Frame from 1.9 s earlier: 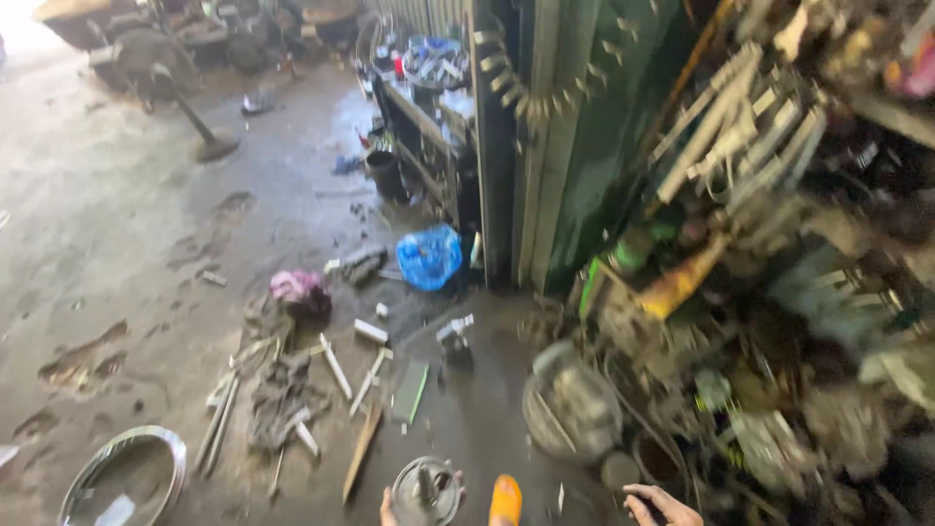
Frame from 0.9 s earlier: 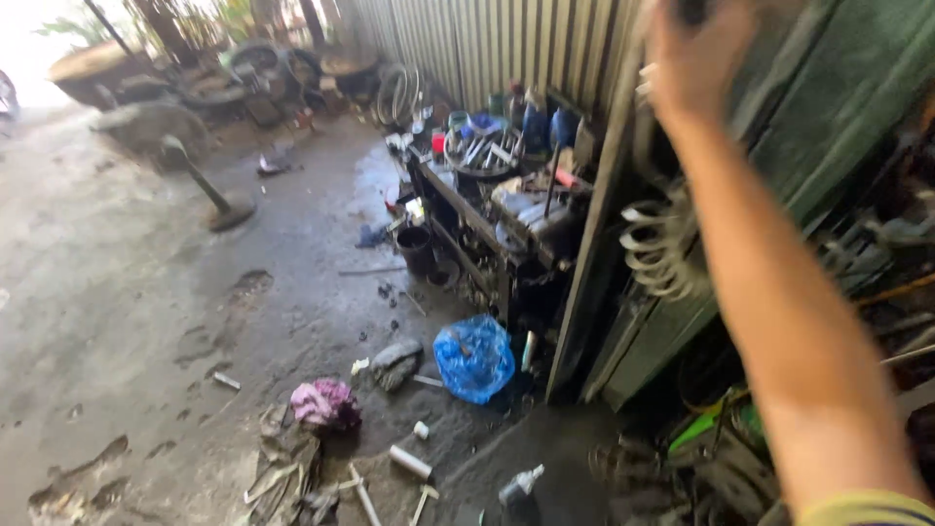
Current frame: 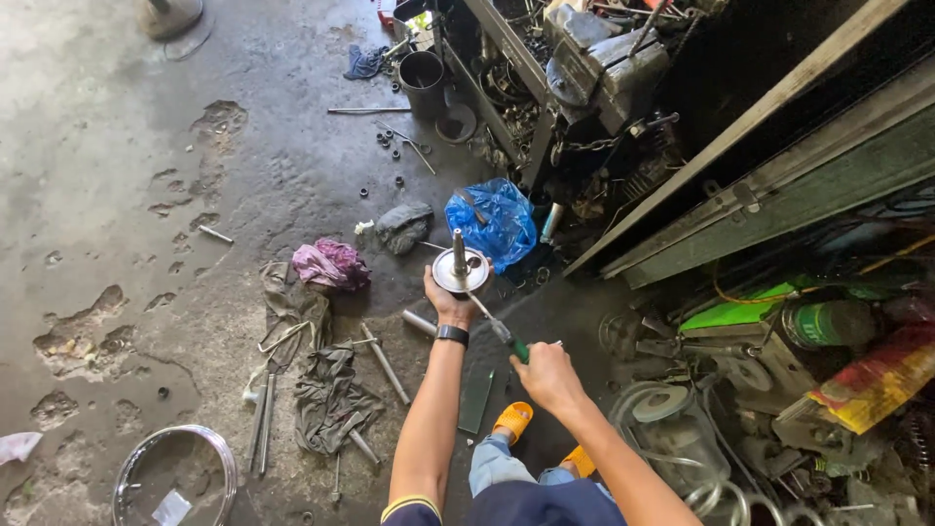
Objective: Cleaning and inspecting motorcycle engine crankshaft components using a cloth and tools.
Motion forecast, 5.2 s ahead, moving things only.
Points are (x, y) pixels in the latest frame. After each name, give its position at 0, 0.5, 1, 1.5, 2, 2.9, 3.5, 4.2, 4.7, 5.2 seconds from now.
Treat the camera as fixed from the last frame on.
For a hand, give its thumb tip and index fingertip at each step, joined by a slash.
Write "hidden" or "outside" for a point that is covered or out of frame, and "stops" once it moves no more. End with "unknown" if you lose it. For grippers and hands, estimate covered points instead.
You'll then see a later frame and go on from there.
steel crankshaft half (disc with shaft): (460, 267) (469, 274) (458, 279) (467, 285) (480, 293) (485, 294) (493, 292) hidden hidden hidden
green-handled air blow gun with coiled hose: (511, 342) (493, 325) (512, 331) (522, 320) (527, 320) (507, 346) (549, 312) hidden outside hidden
left hand: (426, 266)/(463, 247) (435, 268)/(475, 255) (424, 272)/(460, 258) (433, 276)/(470, 263) (448, 278)/(492, 270) (452, 277)/(497, 271) (459, 270)/(492, 267) (457, 259)/(500, 251) unknown
right hand: (511, 358)/(524, 364) (493, 343)/(509, 345) (518, 353)/(533, 355) (528, 340)/(541, 345) (532, 343)/(546, 351) (508, 362)/(522, 369) (551, 333)/(563, 341) outside outside outside

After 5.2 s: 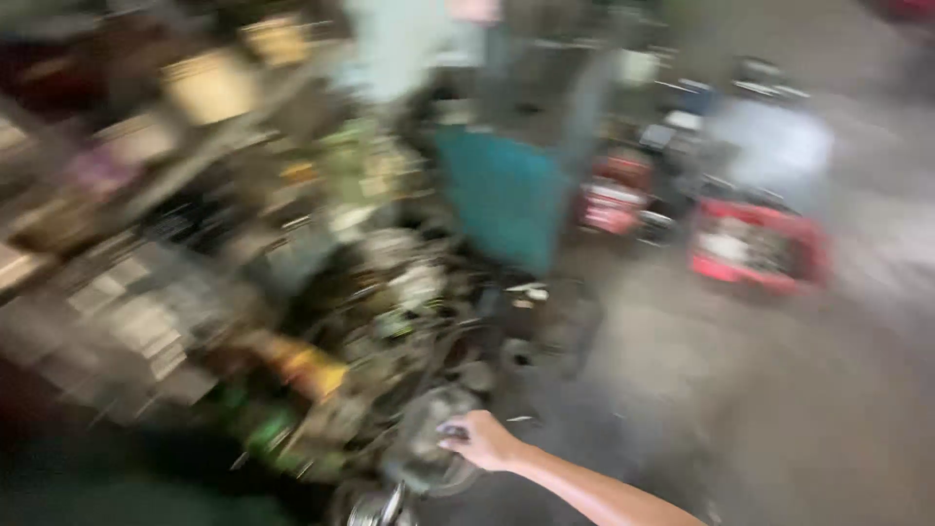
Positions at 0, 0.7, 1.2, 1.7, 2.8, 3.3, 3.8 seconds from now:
steel crankshaft half (disc with shaft): hidden (897, 314) outside outside hidden hidden (739, 165)
right hand: (442, 448)/(440, 441) (928, 315)/(909, 327) outside outside unknown

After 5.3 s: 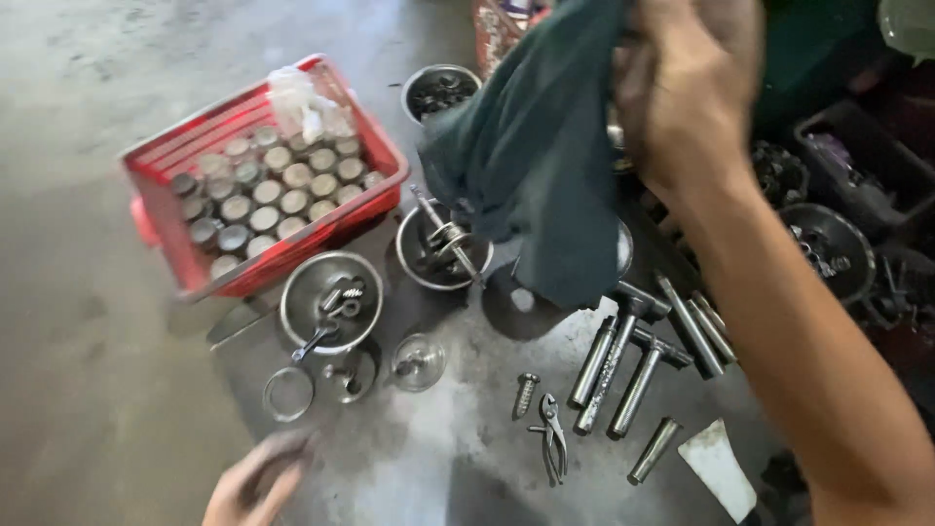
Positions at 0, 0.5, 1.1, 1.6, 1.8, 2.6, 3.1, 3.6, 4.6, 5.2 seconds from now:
dark teal cloth: (538, 146) (522, 475) (455, 482) (480, 481) (481, 485) (450, 448) (356, 448) (427, 418) (489, 424) (471, 429)
steel connecting rod: (317, 338) (317, 338) (317, 338) (322, 323) (290, 318) (438, 361) (301, 367) (267, 411) (455, 392) (413, 401)
left hand: (297, 472)/(303, 438) (461, 445)/(466, 417) (451, 493)/(464, 469) (463, 518)/(474, 500) outside/(476, 509) (435, 445)/(436, 433) (336, 443)/(328, 408) (300, 446)/(308, 445) (451, 453)/(453, 434) (430, 464)/(442, 459)
right hand: outside/(641, 23) (568, 389)/(552, 346) (499, 428)/(492, 406) (299, 374)/(298, 369) (301, 315)/(306, 310) (496, 458)/(480, 432) (478, 414)/(462, 430) (585, 418)/(574, 414) (567, 368)/(542, 348) (555, 384)/(547, 362)

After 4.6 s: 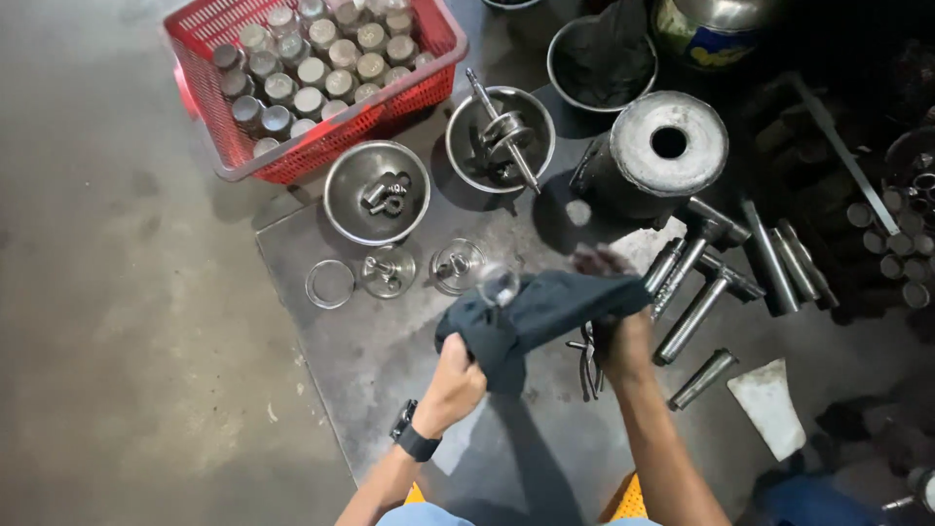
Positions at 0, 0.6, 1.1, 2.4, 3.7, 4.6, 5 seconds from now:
steel crankshaft half (disc with shaft): (457, 264) (457, 264) (457, 264) (457, 264) (404, 287) (403, 315) (309, 326)
dark teal cloth: (533, 314) (513, 321) (511, 355) (447, 357) (451, 313) (474, 333) (459, 332)
steel connecting rod: (498, 288) (457, 290) (629, 198) (680, 137) stops
left hand: (489, 344)/(493, 327) (469, 350)/(481, 346) (505, 366)/(521, 355) (383, 374)/(406, 349) (372, 296)/(397, 278) (352, 305)/(386, 277) (308, 325)/(338, 290)
right hand: (619, 271)/(593, 253) (597, 296)/(592, 274) (640, 182)/(631, 189) (479, 292)/(495, 287) (534, 284)/(544, 260) (540, 297)/(529, 303) (589, 305)/(590, 323)

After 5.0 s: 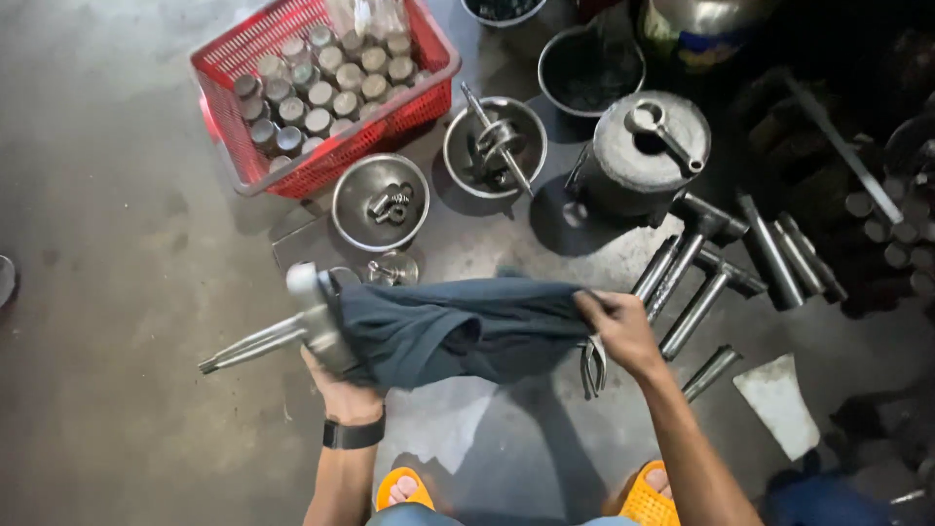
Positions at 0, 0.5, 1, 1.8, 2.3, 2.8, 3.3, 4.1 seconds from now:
steel crankshaft half (disc with shaft): (311, 324) (394, 324) (433, 326) (415, 320) (416, 321) (483, 324) (471, 332) (470, 329)
dark teal cloth: (456, 332) (506, 333) (531, 361) (560, 335) (534, 346) (519, 364) (509, 348) (506, 353)
left hand: (311, 325)/(340, 292) (364, 319)/(392, 308) (388, 318)/(409, 303) (398, 309)/(429, 303) (395, 311)/(424, 305) (456, 328)/(462, 339) (448, 340)/(435, 306) (452, 351)/(436, 323)
right hand: (586, 305)/(589, 322) (640, 309)/(623, 275) (563, 359)/(562, 341) (585, 344)/(614, 310) (549, 371)/(558, 326) (505, 369)/(501, 343) (486, 331)/(481, 296) (479, 349)/(470, 318)

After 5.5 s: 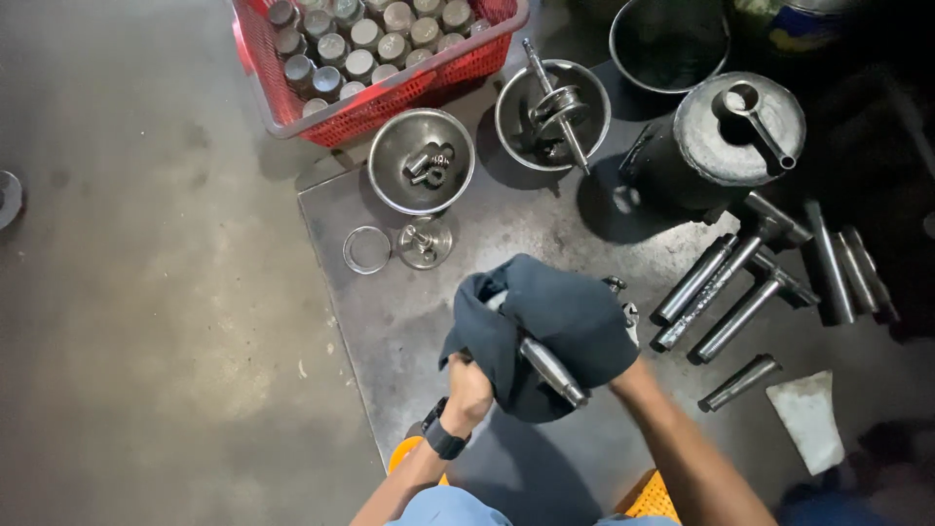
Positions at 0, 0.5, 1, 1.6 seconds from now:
steel crankshaft half (disc with shaft): (529, 348) (535, 333) (528, 326) (536, 314)
dark teal cloth: (544, 324) (565, 327) (557, 337) (542, 361)
left hand: (494, 343)/(499, 331) (523, 347)/(511, 299) (502, 345)/(501, 324) (513, 363)/(510, 337)
right hand: (526, 332)/(516, 303) (534, 325)/(537, 308) (550, 320)/(548, 308) (560, 323)/(568, 308)

